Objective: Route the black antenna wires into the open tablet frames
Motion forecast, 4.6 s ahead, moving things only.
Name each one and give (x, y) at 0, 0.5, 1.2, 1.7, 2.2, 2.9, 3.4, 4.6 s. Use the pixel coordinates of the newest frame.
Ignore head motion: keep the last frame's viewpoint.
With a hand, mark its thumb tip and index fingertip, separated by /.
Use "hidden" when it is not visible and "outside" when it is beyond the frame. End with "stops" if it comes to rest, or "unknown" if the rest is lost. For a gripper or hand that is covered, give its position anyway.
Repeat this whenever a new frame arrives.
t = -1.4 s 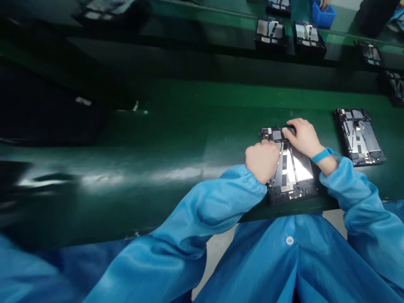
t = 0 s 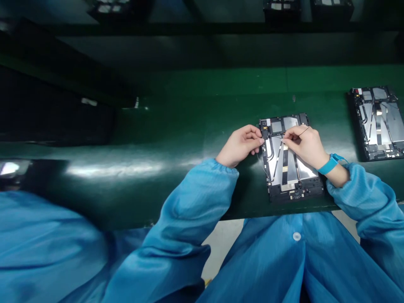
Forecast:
open black tablet frame: (291, 158) (290, 157) (292, 158) (294, 158) (287, 158) (283, 160) (280, 162) (285, 161)
left hand: (267, 143)/(260, 138) (266, 143)/(260, 137) (263, 135)/(262, 137) (266, 133)/(268, 131) (276, 146)/(273, 142) (287, 148)/(285, 138) (294, 136)/(294, 139) (297, 131)/(296, 133)
right hand: (284, 140)/(283, 142) (281, 142)/(281, 142) (288, 140)/(283, 138) (295, 140)/(296, 134) (301, 129)/(293, 126) (304, 137)/(306, 133) (304, 137)/(307, 133) (301, 135)/(302, 131)

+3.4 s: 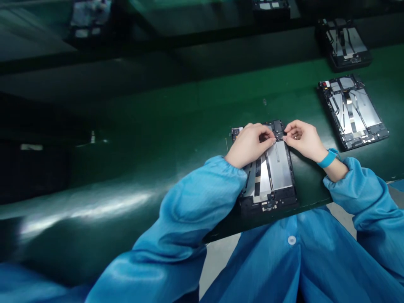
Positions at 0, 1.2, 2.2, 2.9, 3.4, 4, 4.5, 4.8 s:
left hand: (273, 139)/(273, 142) (275, 133)/(276, 136) (235, 143)/(233, 152) (243, 181)/(235, 171) (246, 185)/(236, 180) (244, 173)/(226, 173) (242, 170)/(225, 165) (242, 164)/(224, 160)
right hand: (283, 138)/(285, 134) (280, 137)/(280, 132) (286, 123)/(291, 117) (252, 173)/(246, 178) (244, 161)/(241, 166) (240, 160)/(235, 166) (238, 151)/(233, 157) (237, 149)/(231, 156)

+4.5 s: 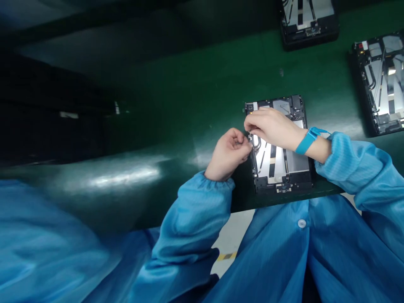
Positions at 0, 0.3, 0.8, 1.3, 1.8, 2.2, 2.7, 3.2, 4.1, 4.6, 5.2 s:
open black tablet frame: (278, 145) (277, 145) (278, 145) (278, 145) (280, 147) (281, 147) (279, 147) (279, 149) (195, 145) (124, 137) (124, 137)
open black tablet frame: (309, 13) (309, 13) (309, 13) (309, 13) (309, 13) (309, 13) (309, 13) (309, 13) (309, 13) outside (263, 108)
left hand: (256, 148)/(239, 142) (256, 142)/(237, 136) (257, 141)/(237, 136) (257, 143)/(237, 136) (253, 140)/(239, 129) (253, 130)/(238, 121) (258, 128)/(238, 123) (260, 123)/(240, 123) (169, 129)/(169, 125) (229, 136)/(227, 129) (237, 138)/(236, 135)
right hand: (252, 128)/(246, 134) (250, 126)/(244, 133) (252, 123)/(246, 128) (253, 123)/(248, 128) (256, 118)/(248, 119) (260, 119)/(250, 119) (257, 118)/(247, 119) (258, 117)/(246, 116) (254, 93)/(265, 76) (241, 25)/(246, 35) (299, 142)/(301, 132)

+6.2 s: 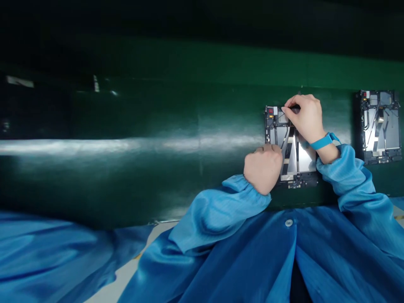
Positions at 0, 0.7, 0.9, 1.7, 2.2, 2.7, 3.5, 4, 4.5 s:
left hand: (275, 153)/(273, 155) (262, 130)/(260, 124) (268, 134)/(263, 127) (266, 132)/(262, 130) (267, 123)/(265, 129) (280, 133)/(278, 132) (289, 142)/(289, 128) (299, 125)/(298, 128) (299, 122)/(300, 126)
right hand: (285, 106)/(284, 109) (291, 133)/(290, 138) (291, 134)/(288, 139) (291, 138)/(285, 140) (296, 133)/(293, 133) (306, 128)/(298, 127) (310, 129)/(312, 125) (310, 127)/(313, 124) (311, 126)/(317, 123)

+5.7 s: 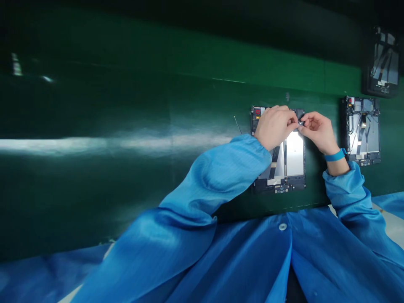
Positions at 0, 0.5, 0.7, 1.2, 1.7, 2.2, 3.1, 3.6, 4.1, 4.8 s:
left hand: (295, 123)/(295, 125) (294, 123)/(293, 126) (293, 123)/(293, 126) (285, 120)/(289, 112) (244, 156)/(249, 160) (257, 170)/(250, 144) (256, 158)/(247, 146) (254, 150)/(247, 143) (253, 149)/(245, 139) (260, 131)/(245, 129)
right hand: (296, 129)/(300, 122) (294, 129)/(301, 122) (294, 129)/(301, 122) (296, 127)/(302, 121) (267, 162)/(264, 153) (267, 157)/(266, 165) (261, 137)/(253, 146) (260, 130)/(252, 136) (259, 128)/(253, 133) (266, 123)/(256, 123)

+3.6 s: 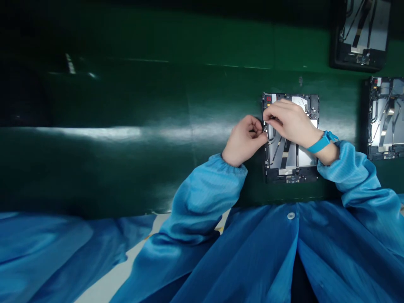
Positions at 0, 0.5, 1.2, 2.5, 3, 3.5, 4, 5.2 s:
open black tablet frame: (291, 137) (290, 138) (291, 140) hidden (115, 125) (115, 125) hidden hidden
open black tablet frame: (362, 29) (362, 29) (362, 29) (362, 29) outside (302, 59) (293, 157) (295, 154)
small black pick tool: hidden hidden hidden hidden (261, 134) (251, 128) hidden hidden
left hand: (266, 139)/(259, 131) (265, 137)/(257, 128) (272, 119)/(256, 117) unknown
right hand: (271, 118)/(264, 124) (270, 116)/(265, 121) (277, 111)/(267, 110) (346, 54)/(343, 57) (318, 25)/(324, 30) (308, 108)/(309, 110) (315, 157)/(312, 150) (299, 120)/(291, 122)

